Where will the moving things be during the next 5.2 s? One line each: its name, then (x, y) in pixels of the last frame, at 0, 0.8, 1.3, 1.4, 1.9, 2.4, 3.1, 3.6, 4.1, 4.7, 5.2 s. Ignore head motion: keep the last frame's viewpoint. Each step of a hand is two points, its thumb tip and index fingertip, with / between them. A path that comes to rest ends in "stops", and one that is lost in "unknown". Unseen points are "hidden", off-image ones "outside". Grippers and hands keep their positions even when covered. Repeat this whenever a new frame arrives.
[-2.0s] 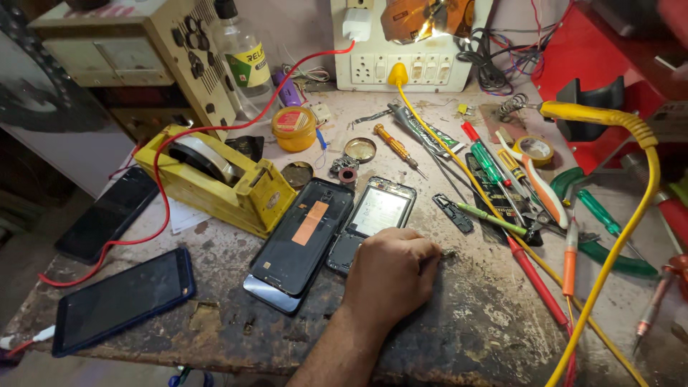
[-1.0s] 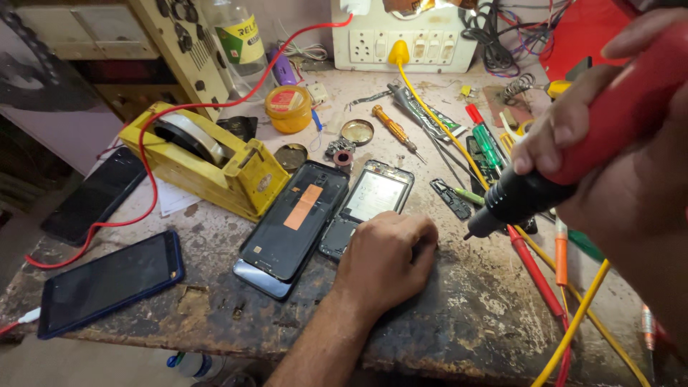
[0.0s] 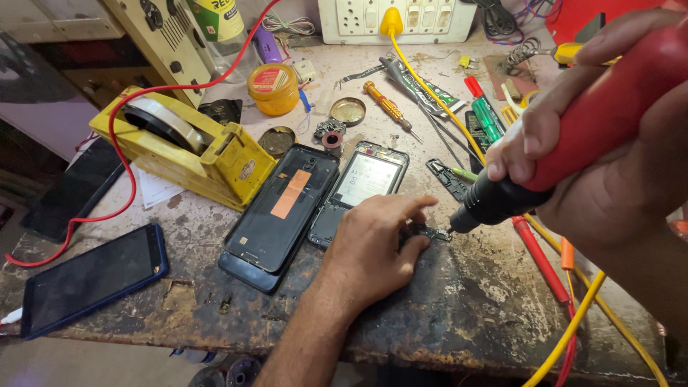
red and black hot air gun: (589, 131) (588, 146) (584, 155) (584, 155) (584, 149) (577, 151) (576, 153) (571, 152) (571, 153) (577, 147) (572, 151)
left hand: (424, 245)/(434, 200) (425, 241)/(426, 224) (424, 240)/(426, 226) (424, 240)/(424, 227) (423, 231)/(426, 224) (424, 244)/(431, 222) (424, 247)/(430, 224) (424, 246)/(433, 222) (426, 245)/(432, 219) (426, 231)/(431, 208) (416, 235)/(437, 211)
right hand: outside/(570, 83) outside/(568, 137) outside/(568, 90) outside/(569, 100) (676, 151)/(571, 149) (682, 156)/(554, 107) outside/(556, 111) (681, 154)/(545, 107) (681, 155)/(552, 100) outside/(547, 129) (687, 155)/(544, 112)

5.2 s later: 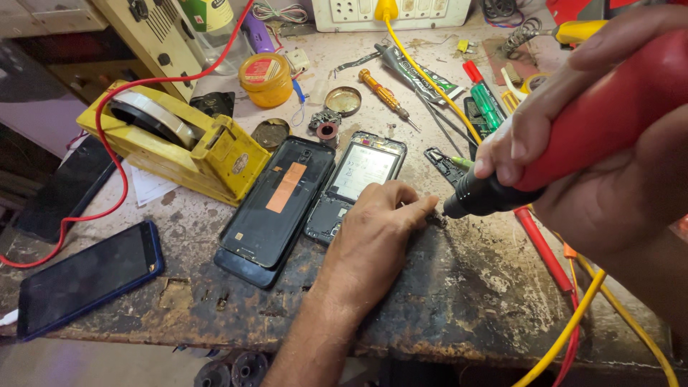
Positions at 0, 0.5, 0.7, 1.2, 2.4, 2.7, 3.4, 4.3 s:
red and black hot air gun: (576, 134) (574, 136) (572, 138) (573, 136) (575, 140) (576, 141) (577, 142) (587, 143)
left hand: (415, 225)/(436, 200) (415, 223)/(430, 189) (416, 232)/(428, 188) (423, 226)/(431, 200) (420, 228)/(432, 207) (415, 228)/(435, 203) (418, 226)/(434, 204) (418, 227)/(435, 209)
right hand: outside/(546, 94) outside/(543, 114) outside/(539, 111) outside/(540, 115) outside/(549, 79) outside/(545, 78) outside/(550, 75) outside/(566, 63)

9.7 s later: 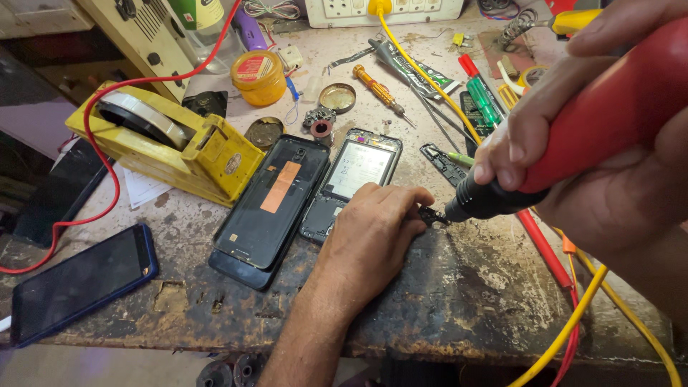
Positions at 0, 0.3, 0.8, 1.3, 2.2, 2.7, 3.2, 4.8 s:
right hand: outside/(552, 58) outside/(564, 63) outside/(555, 71) outside/(558, 63) outside/(578, 96) outside/(585, 96) stops

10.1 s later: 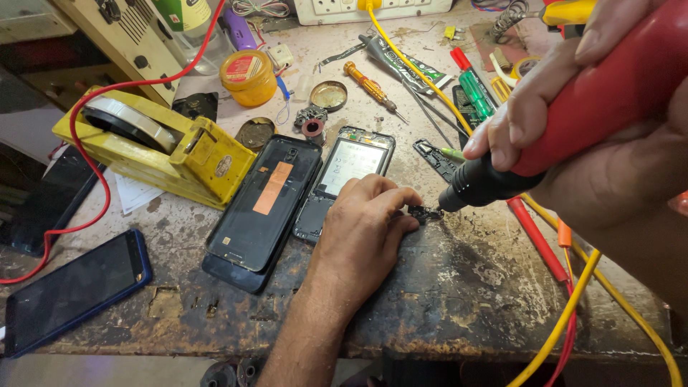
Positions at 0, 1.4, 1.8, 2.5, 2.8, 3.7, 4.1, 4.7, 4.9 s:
right hand: outside/(567, 79) outside/(565, 79) outside/(564, 75) outside/(569, 75) outside/(564, 77) outside/(566, 79) outside/(569, 81) outside/(562, 93) outside/(561, 92)

